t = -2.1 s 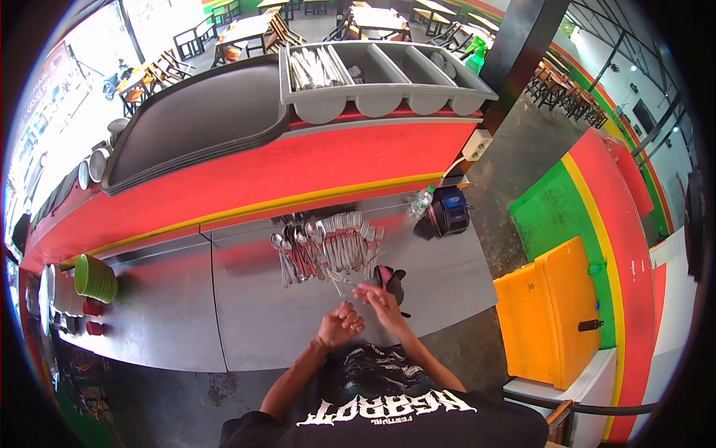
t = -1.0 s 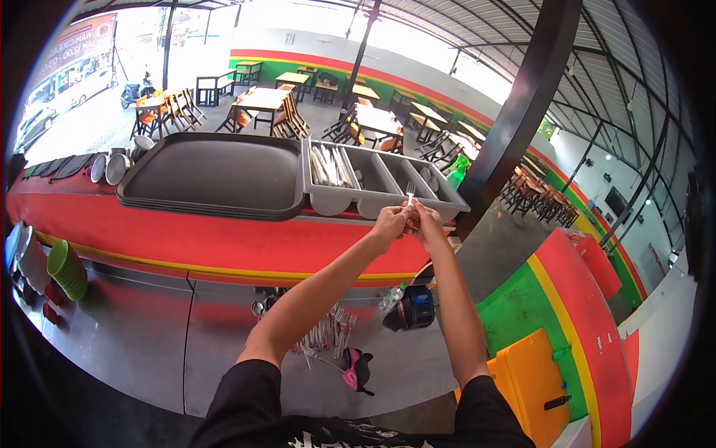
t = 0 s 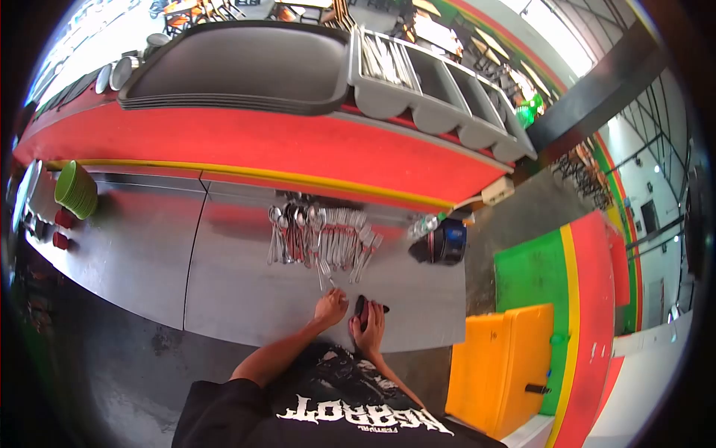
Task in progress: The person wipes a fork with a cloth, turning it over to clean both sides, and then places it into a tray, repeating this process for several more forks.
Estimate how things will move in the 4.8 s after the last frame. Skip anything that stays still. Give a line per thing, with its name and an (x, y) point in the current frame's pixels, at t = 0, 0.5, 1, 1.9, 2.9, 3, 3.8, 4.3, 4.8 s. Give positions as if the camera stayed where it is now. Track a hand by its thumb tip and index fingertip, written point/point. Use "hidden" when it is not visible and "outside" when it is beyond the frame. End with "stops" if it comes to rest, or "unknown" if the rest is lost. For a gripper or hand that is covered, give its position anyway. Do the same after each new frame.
pink and black cloth: (365, 311) (365, 311) (365, 311) (325, 319) (336, 316) (325, 323) (371, 302) (345, 326) (357, 315)
metal fork: (330, 279) (333, 275) (329, 280) (340, 311) (326, 318) (342, 304) (347, 302) (365, 304) (340, 312)
left hand: (346, 300)/(341, 293) (341, 294)/(333, 287) (324, 295)/(318, 292) (309, 321)/(312, 320) (319, 319)/(318, 325) (319, 317)/(318, 321) (322, 319)/(322, 328) (337, 317)/(337, 334) (325, 324)/(319, 338)
right hand: (355, 318)/(369, 303) (360, 316)/(374, 301) (361, 316)/(373, 302) (330, 319)/(333, 308) (340, 306)/(341, 301) (323, 316)/(325, 312) (384, 289)/(384, 292) (350, 311)/(342, 311) (371, 295)/(366, 298)

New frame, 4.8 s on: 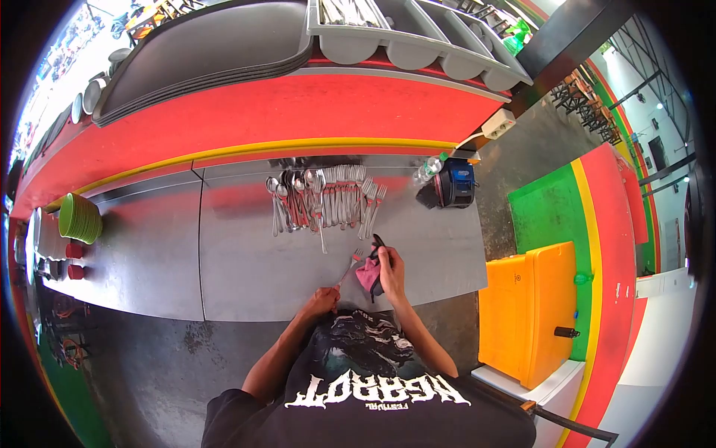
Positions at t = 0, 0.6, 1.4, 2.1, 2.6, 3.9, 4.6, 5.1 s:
pink and black cloth: (370, 272) (350, 270) (357, 263) (344, 264) (367, 265) (374, 269) stops
metal fork: (348, 271) (340, 281) (339, 272) (337, 281) (347, 268) (382, 233) (461, 90) (468, 39)
left hand: (339, 286)/(336, 301) (337, 286)/(335, 302) (332, 281)/(328, 299) (333, 288)/(333, 300) (332, 281)/(332, 297) (372, 277)/(376, 286) (452, 150)/(454, 170) (484, 64)/(487, 88)
right hand: (380, 249)/(376, 253) (345, 259)/(351, 256) (359, 242)/(360, 245) (340, 251)/(345, 249) (371, 247)/(376, 246) (370, 258)/(363, 256) (460, 133)/(447, 128) (489, 58)/(464, 66)

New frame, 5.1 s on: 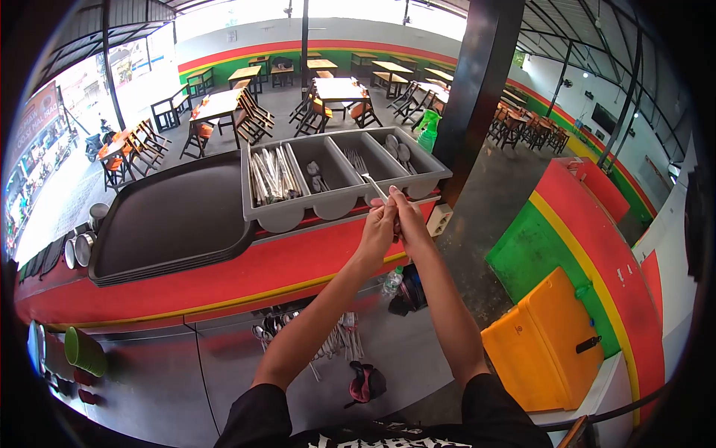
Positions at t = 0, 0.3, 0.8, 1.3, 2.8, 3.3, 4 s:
pink and black cloth: (366, 383) (366, 383) (366, 383) (363, 391) (365, 385) (366, 386) (343, 401)
metal fork: hidden hidden hidden hidden (353, 344) (346, 368) (358, 374)
left hand: (391, 198)/(399, 218) (386, 201)/(398, 221) (385, 219)/(398, 233) (343, 409)/(346, 415) (350, 361)/(346, 364) (343, 388)/(343, 392) (341, 398)/(341, 400)
right hand: (393, 189)/(376, 204) (393, 192)/(369, 209) (394, 205)/(370, 220) (367, 391)/(367, 380) (372, 380)/(375, 369) (370, 382)/(376, 369) (345, 402)/(343, 394)

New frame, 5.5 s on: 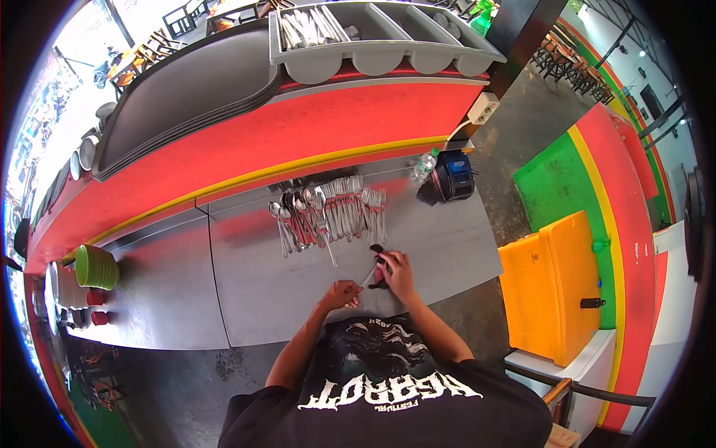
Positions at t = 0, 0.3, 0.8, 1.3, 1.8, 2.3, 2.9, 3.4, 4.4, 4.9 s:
pink and black cloth: (380, 271) (422, 250) (420, 265) (397, 271) (382, 275) (381, 275) (360, 293) (389, 271) (375, 276) (397, 253)
metal fork: (368, 277) (369, 276) (370, 270) (371, 263) (367, 262) (362, 265) (376, 271) (368, 280) (362, 286) (368, 276)
right hand: (381, 265)/(382, 254) (425, 244)/(432, 237) (423, 262)/(431, 254) (395, 269)/(400, 250) (379, 273)/(382, 255) (380, 271)/(385, 256) (366, 294)/(361, 281) (394, 260)/(396, 250) (378, 271)/(380, 260) (406, 244)/(413, 238)

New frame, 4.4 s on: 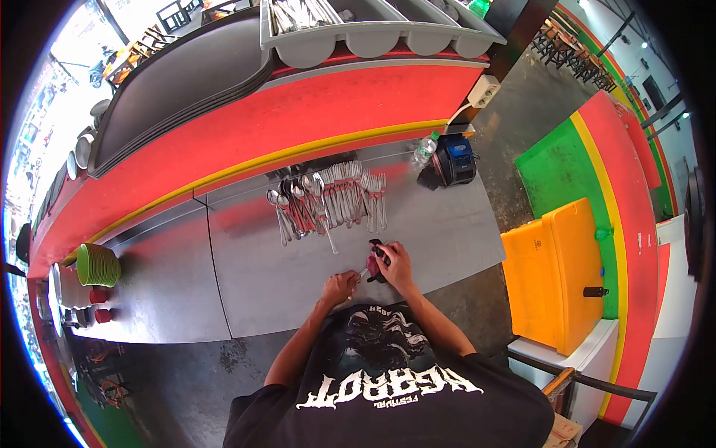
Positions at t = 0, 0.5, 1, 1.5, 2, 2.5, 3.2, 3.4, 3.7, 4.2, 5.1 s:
pink and black cloth: (376, 262) (397, 238) (362, 274) (383, 248) (389, 245) (385, 257) (391, 261) stops
metal fork: (362, 273) (369, 262) (377, 251) (365, 265) (356, 257) (352, 269) (377, 224) (390, 188) (406, 99) (418, 22) hidden
left hand: (356, 279)/(358, 281) (354, 278)/(355, 283) (353, 277)/(356, 281) (353, 275)/(354, 281) (340, 266)/(345, 274) (342, 274)/(336, 284) (361, 238)/(370, 252) (380, 222)/(387, 232) (411, 147)/(411, 163) (422, 29)/(437, 53) (412, 22)/(442, 53)
right hand: (379, 257)/(381, 246) (407, 229)/(414, 223) (364, 277)/(360, 265) (388, 242)/(392, 232) (397, 239)/(402, 232) (394, 252)/(399, 243) (376, 229)/(370, 228) (389, 206)/(381, 202) (415, 126)/(399, 121) (433, 26)/(423, 36) (445, 28)/(428, 34)

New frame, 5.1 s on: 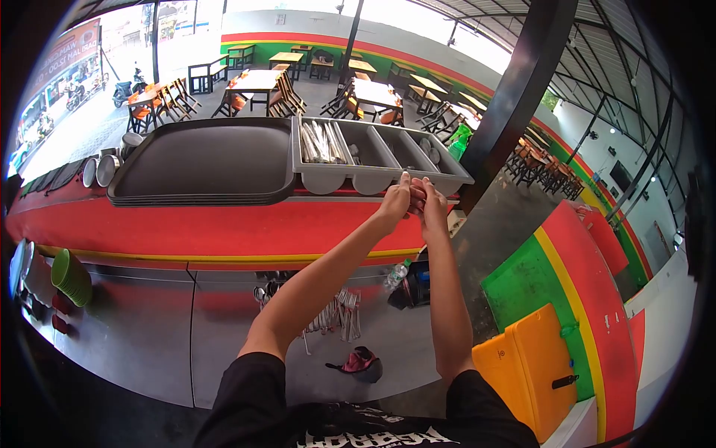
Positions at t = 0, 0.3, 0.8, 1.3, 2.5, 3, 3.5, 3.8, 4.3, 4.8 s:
pink and black cloth: (361, 364) (361, 364) (355, 370) (361, 364) (379, 355) (380, 371) (386, 360) (384, 342) (387, 364) (392, 370)
metal fork: hidden hidden hidden (350, 319) (352, 336) (360, 356) (369, 376) (372, 363) (377, 347) (372, 354)
left hand: (404, 173)/(422, 199) (402, 180)/(418, 207) (348, 370)/(344, 373) (354, 341)/(345, 338) (341, 351)/(339, 352) (359, 374)/(356, 372) (365, 378)/(365, 380) (364, 375)/(364, 378) (362, 376)/(362, 377) (356, 371)/(355, 373)
right hand: (426, 179)/(414, 182) (423, 187)/(411, 189) (357, 369)/(358, 360) (358, 367)/(365, 357) (376, 364)/(379, 346) (382, 379)/(378, 367) (386, 360)/(384, 351) (387, 346)/(387, 337) (386, 370)/(384, 358) (390, 374)/(386, 362)

